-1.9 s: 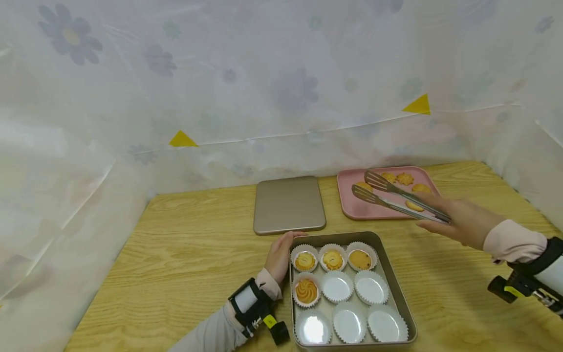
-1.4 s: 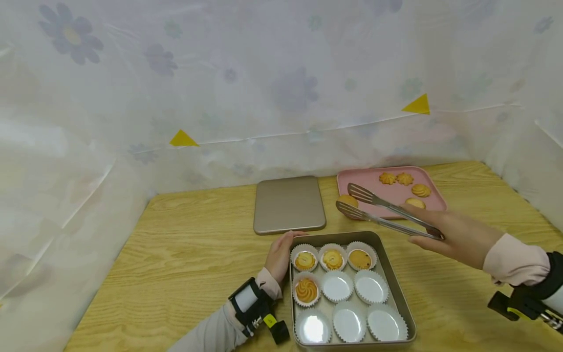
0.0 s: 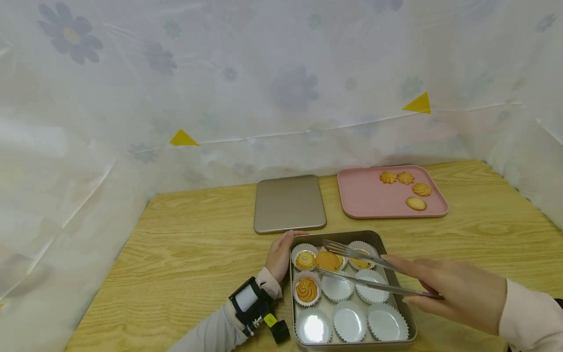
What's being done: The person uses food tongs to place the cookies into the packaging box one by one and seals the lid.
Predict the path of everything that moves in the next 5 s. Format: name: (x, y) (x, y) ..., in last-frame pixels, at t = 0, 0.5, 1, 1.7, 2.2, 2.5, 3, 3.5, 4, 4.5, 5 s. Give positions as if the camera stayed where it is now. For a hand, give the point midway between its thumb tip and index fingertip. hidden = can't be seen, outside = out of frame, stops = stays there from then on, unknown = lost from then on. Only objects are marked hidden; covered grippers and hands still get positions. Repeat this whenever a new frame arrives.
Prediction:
metal food tongs: (375, 272) (380, 289) (379, 289) (377, 289) (377, 289) (379, 288) (390, 257) (407, 219) (426, 204) (439, 201) (447, 206)
round chocolate chip cookie: (328, 261) (333, 280) (336, 282) (336, 284) stops
right hand: (395, 282) (399, 296) (401, 296) (401, 296) (401, 295) (403, 295) (409, 262) (423, 225) (441, 210) (454, 208) (461, 214)

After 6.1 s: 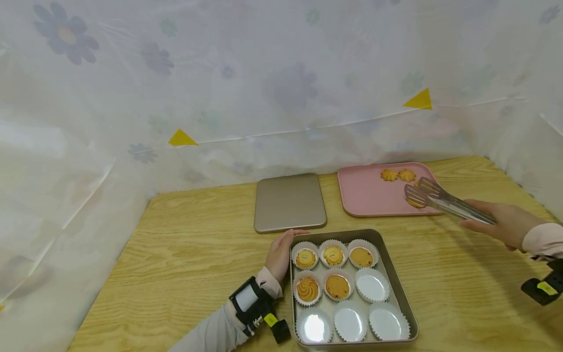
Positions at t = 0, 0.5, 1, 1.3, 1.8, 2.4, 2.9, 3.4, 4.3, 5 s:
metal food tongs: (449, 204) (450, 207) (449, 206) (448, 205) (444, 200) (432, 208) (421, 230) (417, 260) (423, 290) (421, 290)
smooth oval cookie: (416, 201) (417, 200) (416, 197) (415, 195) (406, 189) (387, 194) (368, 214) (359, 242) (369, 279) (371, 282)

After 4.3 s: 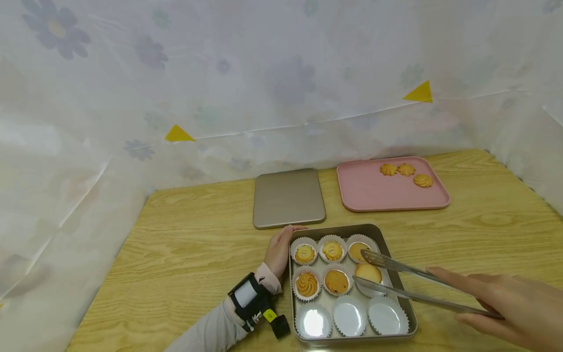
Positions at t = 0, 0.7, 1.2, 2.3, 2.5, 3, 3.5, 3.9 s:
metal food tongs: (422, 286) (420, 285) (418, 286) (418, 286) (417, 281) (419, 246) (430, 195) (427, 180)
right hand: (443, 293) (441, 292) (439, 291) (438, 290) (437, 287) (436, 250) (447, 200) (443, 187)

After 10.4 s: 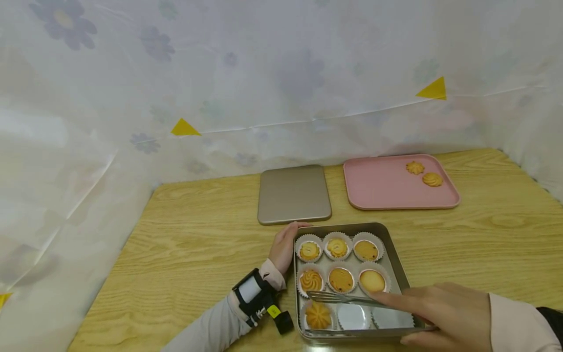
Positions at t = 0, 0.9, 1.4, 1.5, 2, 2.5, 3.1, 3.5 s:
metal food tongs: (369, 317) (365, 316) (365, 316) (365, 316) (370, 312) (377, 277) (406, 210) (429, 184)
right hand: (388, 318) (382, 318) (383, 317) (383, 317) (385, 313) (394, 282) (423, 217) (442, 193)

